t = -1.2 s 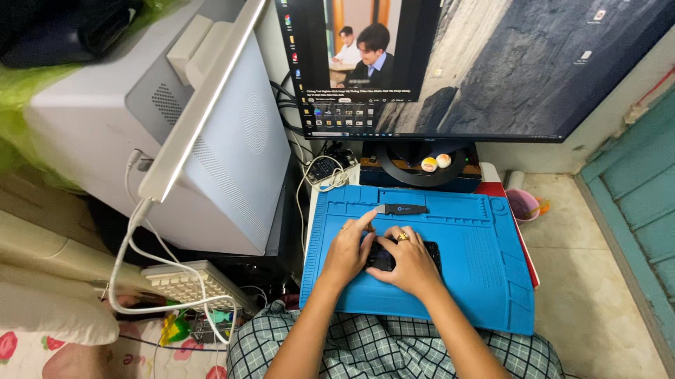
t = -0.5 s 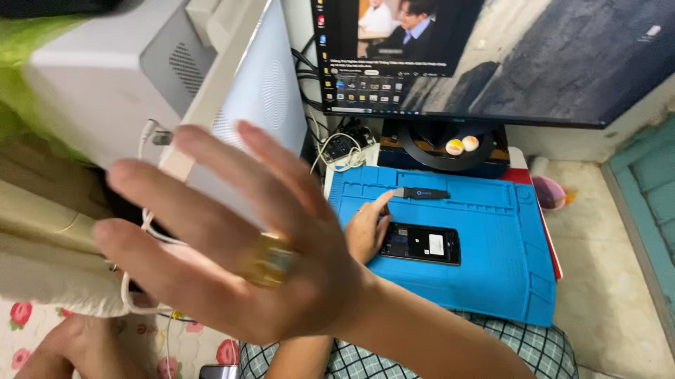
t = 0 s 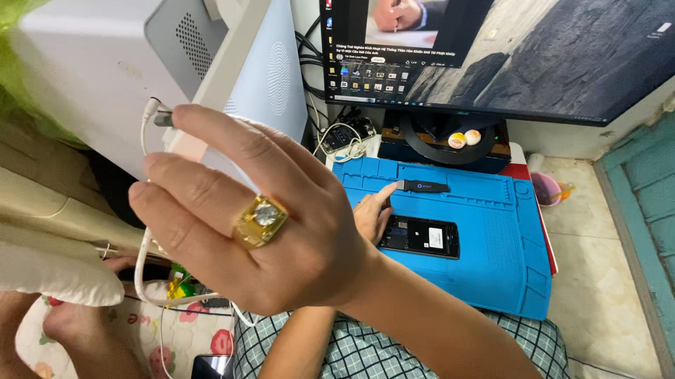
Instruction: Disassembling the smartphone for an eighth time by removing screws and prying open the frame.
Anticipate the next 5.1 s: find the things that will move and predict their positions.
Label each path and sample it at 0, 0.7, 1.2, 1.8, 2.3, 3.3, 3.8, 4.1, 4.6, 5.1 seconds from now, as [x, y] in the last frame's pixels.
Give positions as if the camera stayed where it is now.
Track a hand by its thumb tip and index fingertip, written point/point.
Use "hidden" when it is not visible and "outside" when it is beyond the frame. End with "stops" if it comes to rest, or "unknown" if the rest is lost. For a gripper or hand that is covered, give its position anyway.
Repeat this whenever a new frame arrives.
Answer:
small bronze precision screwdriver: hidden hidden hidden [392, 198] [390, 196] [359, 184] [378, 190] [391, 197] hidden hidden
left hand: [390, 211]/[394, 183] [397, 208]/[401, 189] [396, 209]/[406, 184] [391, 206]/[396, 179] [392, 206]/[396, 179] [368, 186]/[365, 182] [384, 197]/[371, 170] [395, 205]/[387, 176] [405, 217]/[418, 198] [405, 214]/[415, 194]
right hand: [151, 192]/[141, 193] [378, 204]/[384, 181] [411, 243]/[417, 216] [408, 254]/[412, 221] [410, 254]/[411, 223] [404, 255]/[406, 222] [404, 256]/[411, 216] [404, 256]/[410, 216] [404, 258]/[410, 220] [403, 255]/[407, 227]

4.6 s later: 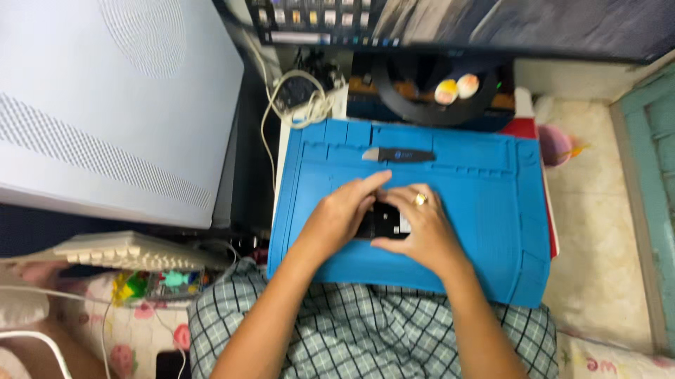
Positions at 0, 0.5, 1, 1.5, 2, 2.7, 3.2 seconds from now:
left hand: [372, 200]/[387, 176] [372, 195]/[383, 171] [369, 193]/[383, 166] [369, 194]/[379, 165] stops

